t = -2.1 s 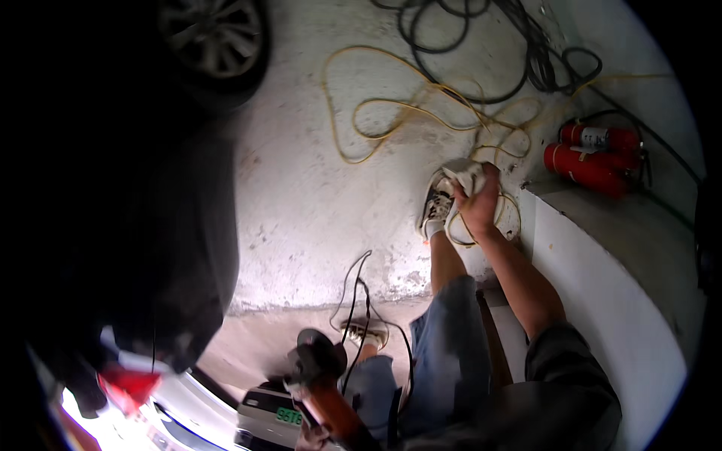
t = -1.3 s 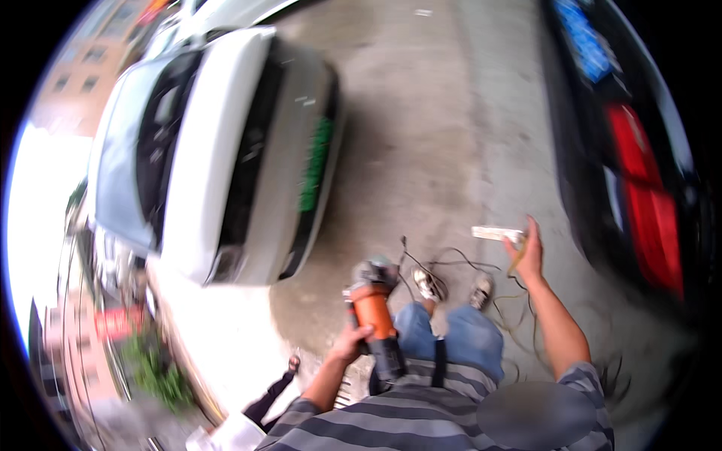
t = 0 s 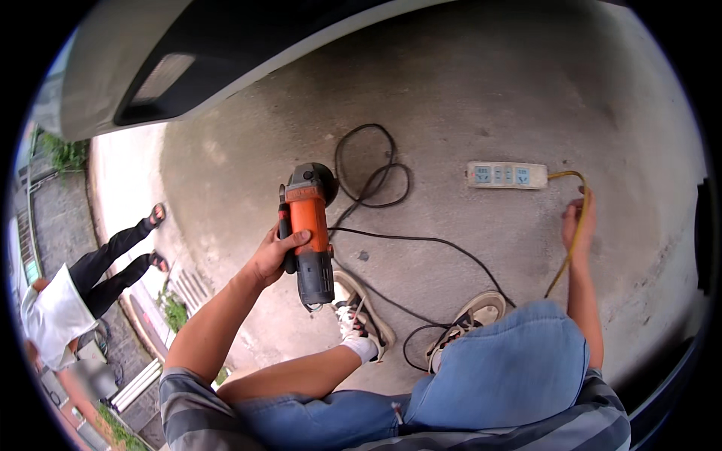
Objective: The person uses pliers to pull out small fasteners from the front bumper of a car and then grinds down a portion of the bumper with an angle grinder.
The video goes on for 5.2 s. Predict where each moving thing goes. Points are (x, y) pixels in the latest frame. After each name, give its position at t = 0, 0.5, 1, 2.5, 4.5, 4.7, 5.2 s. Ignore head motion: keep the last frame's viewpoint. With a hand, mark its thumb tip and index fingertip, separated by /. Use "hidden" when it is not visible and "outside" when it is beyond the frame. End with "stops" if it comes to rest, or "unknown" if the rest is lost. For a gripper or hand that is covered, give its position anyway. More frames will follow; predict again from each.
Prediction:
orange angle grinder: (308, 225) (236, 275) (234, 267) stops
red and black cutting pliers: (284, 223) (180, 302) (198, 283) (153, 189) (219, 216) stops
left hand: (310, 233)/(310, 217) (196, 321)/(204, 294) (203, 287)/(204, 278) (150, 190)/(166, 183) (143, 174)/(144, 171) stops
right hand: (577, 205)/(585, 189) (472, 177)/(440, 139) (238, 287)/(238, 286) (158, 211)/(157, 200) (214, 231)/(226, 219) stops

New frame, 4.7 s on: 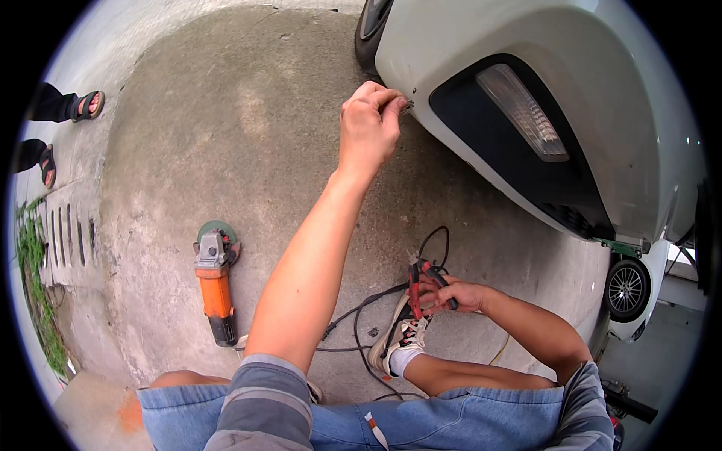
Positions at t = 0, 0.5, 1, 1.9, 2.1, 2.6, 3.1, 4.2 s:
red and black cutting pliers: (423, 278) (423, 277) (428, 268) (449, 165) (444, 157) (442, 150) (441, 142) (432, 162)
left hand: (401, 100)/(399, 98) (409, 107)/(405, 105) (406, 105)/(402, 104) (443, 195)/(451, 206) (420, 179)/(441, 188) (409, 172)/(400, 161) (404, 163)/(403, 154) (422, 172)/(414, 180)
right hand: (439, 304)/(409, 281) (438, 301)/(409, 280) (437, 282)/(414, 269) (438, 214)/(461, 158) (425, 214)/(430, 182) (428, 199)/(424, 187) (411, 185)/(409, 178) (413, 202)/(412, 205)

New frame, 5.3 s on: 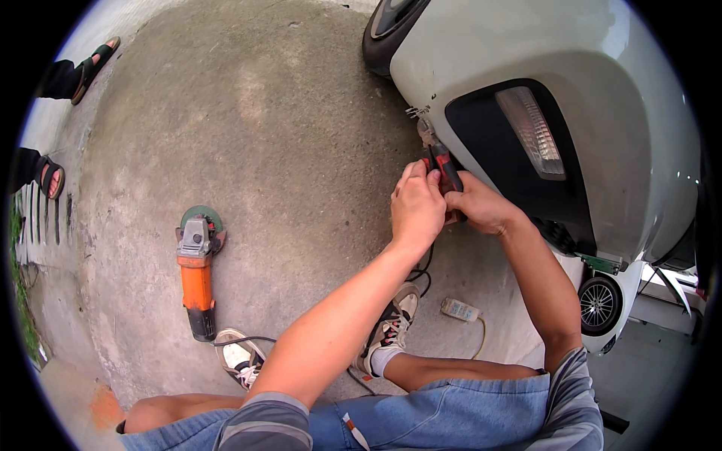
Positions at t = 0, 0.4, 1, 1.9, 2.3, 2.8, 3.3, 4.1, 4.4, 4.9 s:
orange angle grinder: (196, 276) (196, 276) (199, 272) (261, 277) (343, 243) (379, 397) hidden (190, 162) (174, 214) (181, 225)
red and black cutting pliers: (438, 158) (401, 202) (331, 239) stops
black power plug with cord: hidden hidden (327, 345) (505, 330) (510, 308) hidden hidden hidden outside outside
left hand: (433, 171)/(428, 169) (382, 217)/(373, 216) (222, 303)/(197, 294) (388, 345)/(361, 327) (462, 298)/(439, 279) (510, 446)/(502, 438) unknown
right hand: (440, 202)/(435, 198) (401, 240)/(398, 237) (361, 302)/(356, 288) (503, 329)/(500, 330) (509, 310)/(509, 312) (526, 352)/(531, 338) unknown

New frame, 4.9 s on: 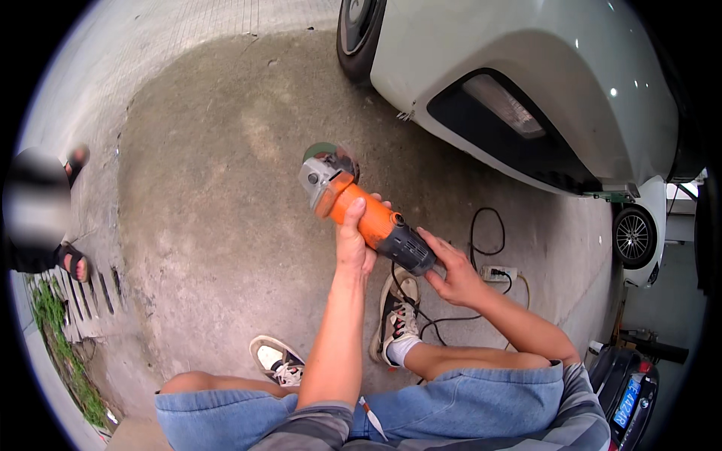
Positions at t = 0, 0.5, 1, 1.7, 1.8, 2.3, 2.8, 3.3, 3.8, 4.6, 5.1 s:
orange angle grinder: (359, 207) (365, 215) (387, 191) (396, 192) (397, 190) (400, 186) (396, 185) (394, 184) (391, 185) (382, 181) (374, 191)
left hand: (360, 201)/(369, 194) (382, 220)/(380, 208) (408, 193)/(400, 189) (418, 197)/(414, 195) (419, 196)/(415, 193) (420, 192)/(416, 187) (417, 191)/(413, 186) (414, 190)/(411, 185) (411, 189)/(409, 185) (401, 185)/(402, 183) (390, 190)/(392, 190)
right hand: (428, 276)/(421, 229) (380, 276)/(382, 235) (393, 248)/(406, 208) (401, 248)/(417, 211) (402, 247)/(419, 209) (403, 242)/(420, 204) (400, 242)/(419, 203) (397, 241)/(419, 203) (396, 241)/(418, 202) (389, 237)/(411, 199) (382, 245)/(401, 207)

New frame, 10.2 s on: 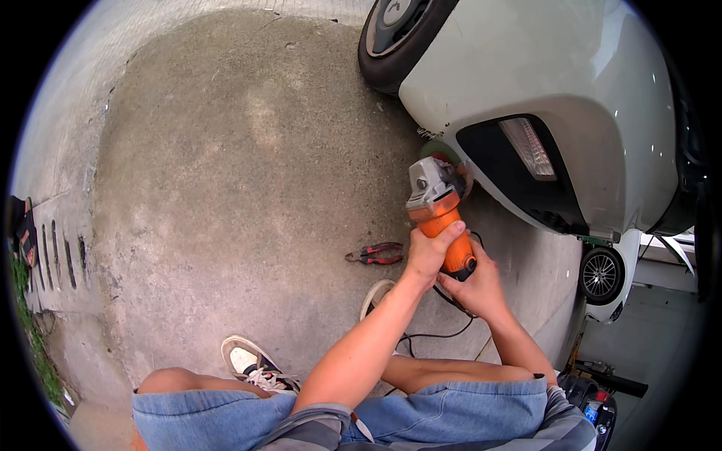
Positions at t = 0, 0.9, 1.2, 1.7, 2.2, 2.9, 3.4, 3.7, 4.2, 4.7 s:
orange angle grinder: (439, 215) (378, 238) (387, 234) (397, 218) (385, 187) (270, 173) (264, 178) (262, 172) stops
red and black cutting pliers: (377, 254) (377, 254) (377, 254) (377, 254) (377, 254) (407, 244) (421, 231) (451, 178) (432, 150) (453, 170)
left hand: (458, 222)/(456, 219) (419, 235)/(406, 231) (441, 233)/(425, 229) (477, 221)/(458, 215) (455, 180)/(433, 180) (310, 159)/(277, 162) (288, 160)/(254, 166) (351, 156)/(317, 157) (431, 173)/(421, 163) (457, 171)/(469, 169)
right hand: (443, 278)/(462, 239) (459, 318)/(464, 276) (476, 307)/(484, 273) (474, 288)/(467, 277) (473, 262)/(469, 247) (422, 259)/(420, 232) (428, 251)/(414, 248) (456, 210)/(427, 196) (457, 182)/(424, 169) (463, 188)/(467, 182)

